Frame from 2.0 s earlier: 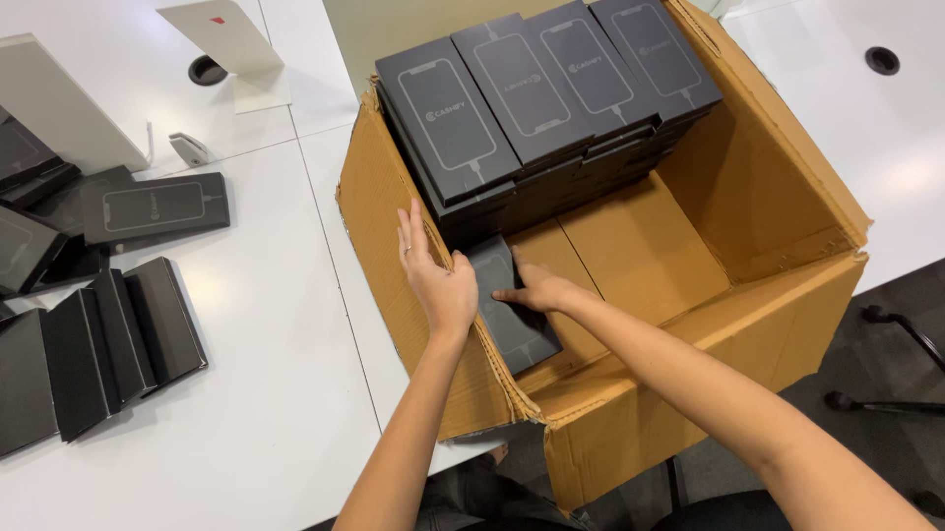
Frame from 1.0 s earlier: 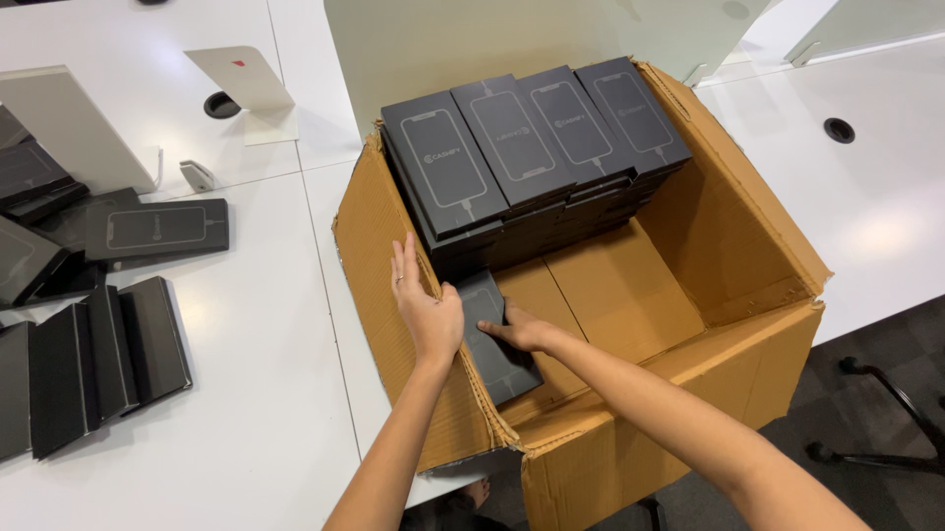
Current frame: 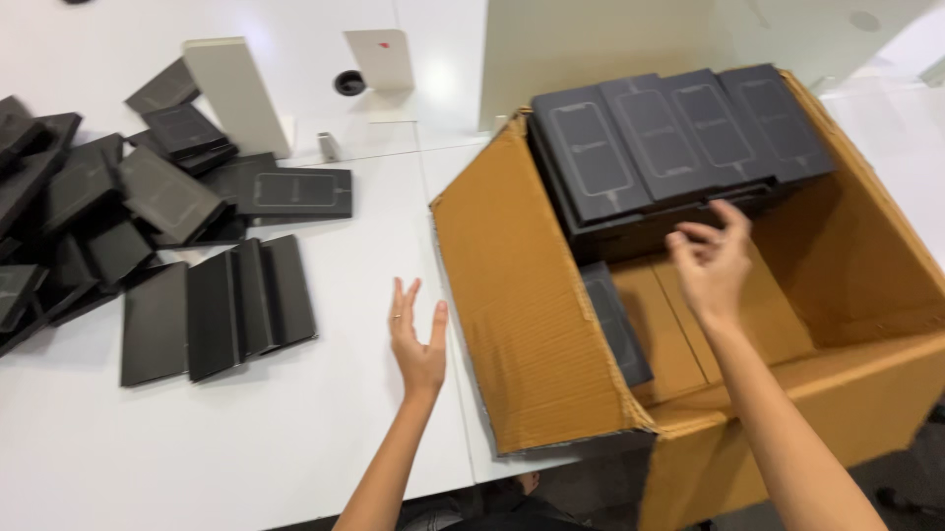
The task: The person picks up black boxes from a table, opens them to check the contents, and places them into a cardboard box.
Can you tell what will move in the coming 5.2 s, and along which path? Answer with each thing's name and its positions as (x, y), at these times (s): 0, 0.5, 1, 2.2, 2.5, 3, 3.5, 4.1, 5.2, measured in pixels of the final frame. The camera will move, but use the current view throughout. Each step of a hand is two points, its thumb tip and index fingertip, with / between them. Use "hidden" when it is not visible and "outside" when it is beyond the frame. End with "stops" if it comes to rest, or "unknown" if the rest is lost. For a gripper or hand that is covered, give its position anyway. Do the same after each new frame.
black phone-print box: (254, 296) (254, 296) (255, 277) (360, 303) (357, 325) (366, 332) (376, 323) (384, 311) (344, 331)
left hand: (442, 306)/(420, 283) (297, 330)/(277, 313) (290, 331)/(283, 305) (367, 349)/(363, 330) (348, 336)/(341, 317) (351, 339)/(342, 329) (366, 332)/(356, 319) (383, 342)/(383, 330) (327, 303)/(331, 283)
right hand: (677, 234)/(715, 202) (372, 274)/(384, 236) (310, 338)/(298, 307) (395, 343)/(393, 318) (396, 326)/(387, 307) (391, 309)/(374, 295) (401, 297)/(390, 290) (411, 283)/(409, 288) (345, 328)/(334, 314)

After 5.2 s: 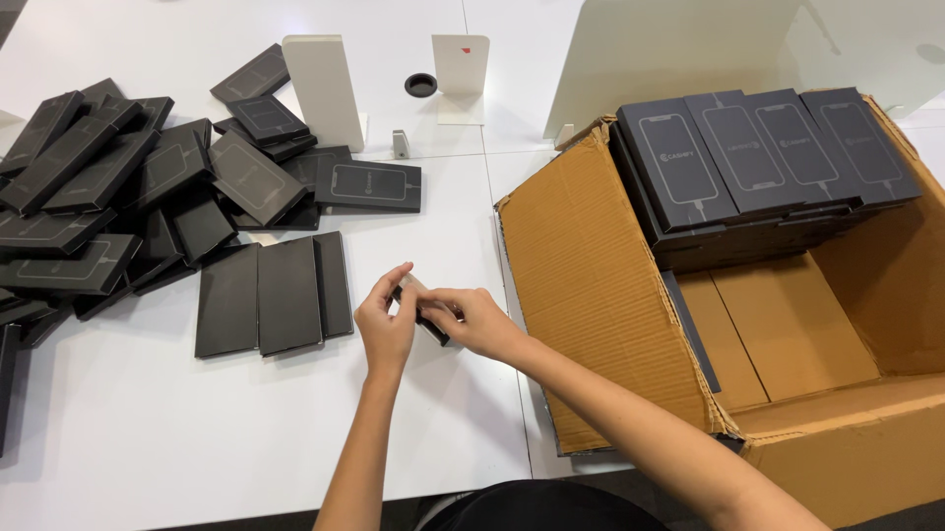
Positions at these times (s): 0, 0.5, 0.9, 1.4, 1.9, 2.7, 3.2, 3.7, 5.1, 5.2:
black phone-print box: (424, 314) (433, 310) (438, 305) (438, 308) (436, 312) (441, 302) (440, 299) (435, 297) (443, 298) (444, 296)
left hand: (407, 287)/(409, 268) (411, 298)/(408, 262) (404, 295)/(406, 266) (410, 314)/(402, 283) (415, 326)/(402, 296) (408, 311)/(413, 306) (408, 325)/(434, 310) (413, 322)/(440, 324) (406, 284)/(404, 283) (407, 284)/(407, 284)
right hand: (427, 311)/(414, 297) (433, 305)/(427, 298) (447, 306)/(436, 293) (479, 300)/(457, 301) (479, 307)/(472, 306) (474, 293)/(458, 284) (477, 290)/(462, 283) (472, 293)/(458, 281) (492, 278)/(463, 279) (481, 280)/(464, 279)

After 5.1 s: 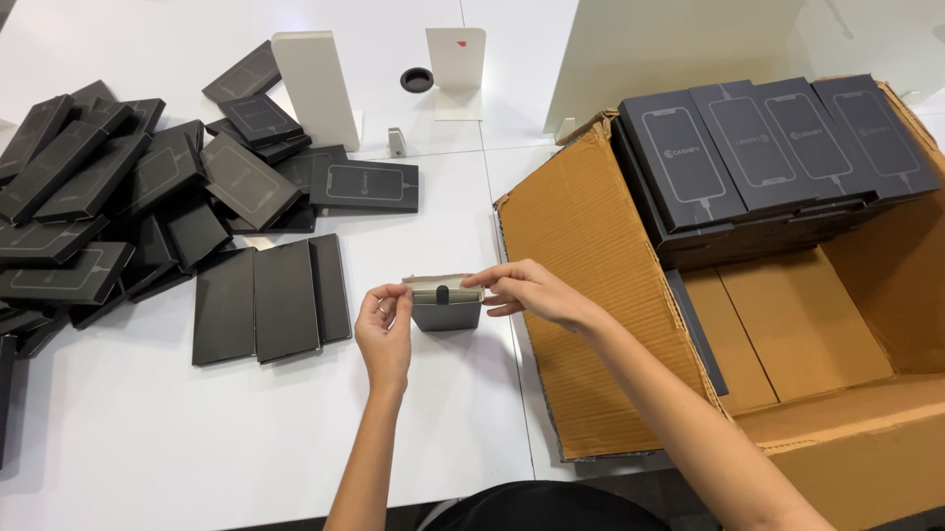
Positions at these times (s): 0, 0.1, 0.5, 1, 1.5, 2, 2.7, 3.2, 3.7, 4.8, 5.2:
black phone-print box: (444, 304) (445, 302) (445, 302) (446, 301) (446, 297) (437, 301) (436, 307) (439, 305) (437, 304) (448, 299) (516, 302)
left hand: (406, 290)/(405, 290) (407, 290)/(407, 290) (447, 299)/(417, 293) (452, 300)/(448, 294) (461, 299)/(446, 301) (425, 295)/(413, 291) (401, 300)/(405, 280) (409, 291)/(409, 282) (409, 291)/(406, 280) (393, 297)/(400, 300) (450, 276)/(450, 260)
right hand: (494, 283)/(465, 285) (483, 286)/(465, 285) (476, 287)/(468, 283) (478, 288)/(471, 285) (478, 283)/(479, 282) (471, 290)/(457, 282) (459, 292)/(448, 281) (460, 292)/(450, 282) (465, 289)/(453, 282) (490, 309)/(489, 299) (598, 310)/(593, 302)

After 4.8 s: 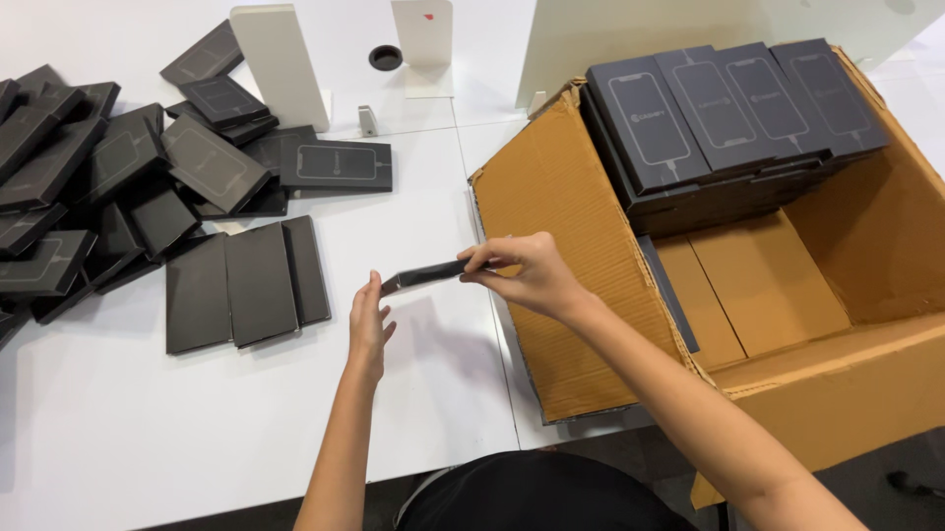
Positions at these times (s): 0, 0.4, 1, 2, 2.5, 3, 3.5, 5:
black phone-print box: (428, 276) (501, 273) (723, 198) (687, 278) (672, 288) (659, 294) (654, 300) (674, 287)
left hand: (373, 277)/(381, 282) (429, 251)/(428, 237) (624, 191)/(596, 161) (641, 250)/(654, 208) (640, 251)/(656, 213) (639, 251)/(657, 217) (640, 251)/(657, 221) (594, 235)/(582, 213)
right hand: (469, 280)/(467, 270) (573, 274)/(568, 264) (811, 238)/(782, 216) (681, 242)/(706, 218) (658, 258)/(704, 218) (649, 257)/(671, 223) (644, 297)/(649, 276) (658, 243)/(695, 236)

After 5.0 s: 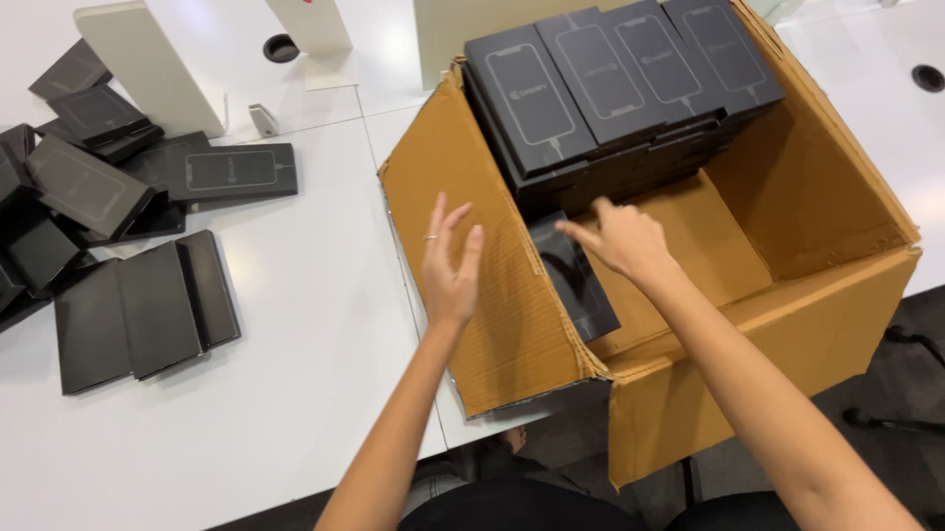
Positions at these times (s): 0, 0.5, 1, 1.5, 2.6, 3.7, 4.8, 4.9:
black phone-print box: (208, 289) (208, 289) (208, 289) (219, 277) (287, 273) (220, 303) stops
left hand: (478, 232)/(469, 209) (241, 293)/(220, 279) (178, 331)/(134, 333) (190, 332)/(152, 326) (293, 333)/(279, 313) (225, 288)/(228, 275) stops
right hand: (561, 231)/(602, 219) (340, 266)/(355, 236) (244, 341)/(234, 297) (250, 363)/(235, 297) (321, 341)/(319, 328) (246, 289)/(246, 272) (245, 281)/(252, 277) (261, 280)/(262, 279)

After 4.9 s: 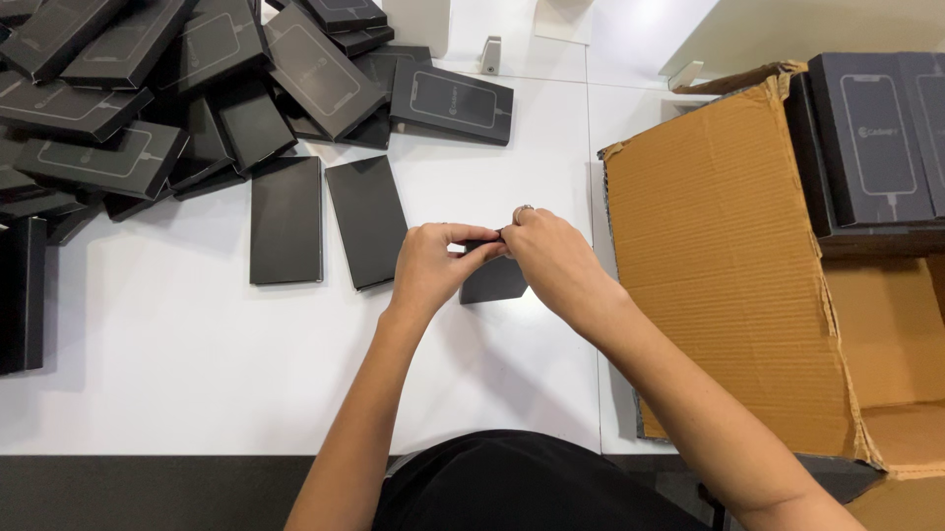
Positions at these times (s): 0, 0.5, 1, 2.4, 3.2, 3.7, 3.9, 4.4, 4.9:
black phone-print box: (492, 270) (501, 275) (495, 277) (511, 285) (508, 260) (514, 251) (510, 255) (503, 260) (500, 254)
left hand: (504, 246)/(499, 234) (504, 251)/(497, 235) (498, 255)/(475, 248) (483, 251)/(487, 237) (464, 246)/(466, 242) (528, 288)/(488, 241) (535, 305)/(498, 256) (510, 288)/(478, 284) (497, 256)/(461, 269)
right hand: (522, 249)/(517, 247) (513, 259)/(520, 244) (504, 244)/(510, 242) (524, 286)/(529, 286) (553, 269)/(524, 243) (563, 268)/(518, 234) (558, 280)/(515, 245) (548, 288)/(508, 249) (551, 261)/(507, 244)

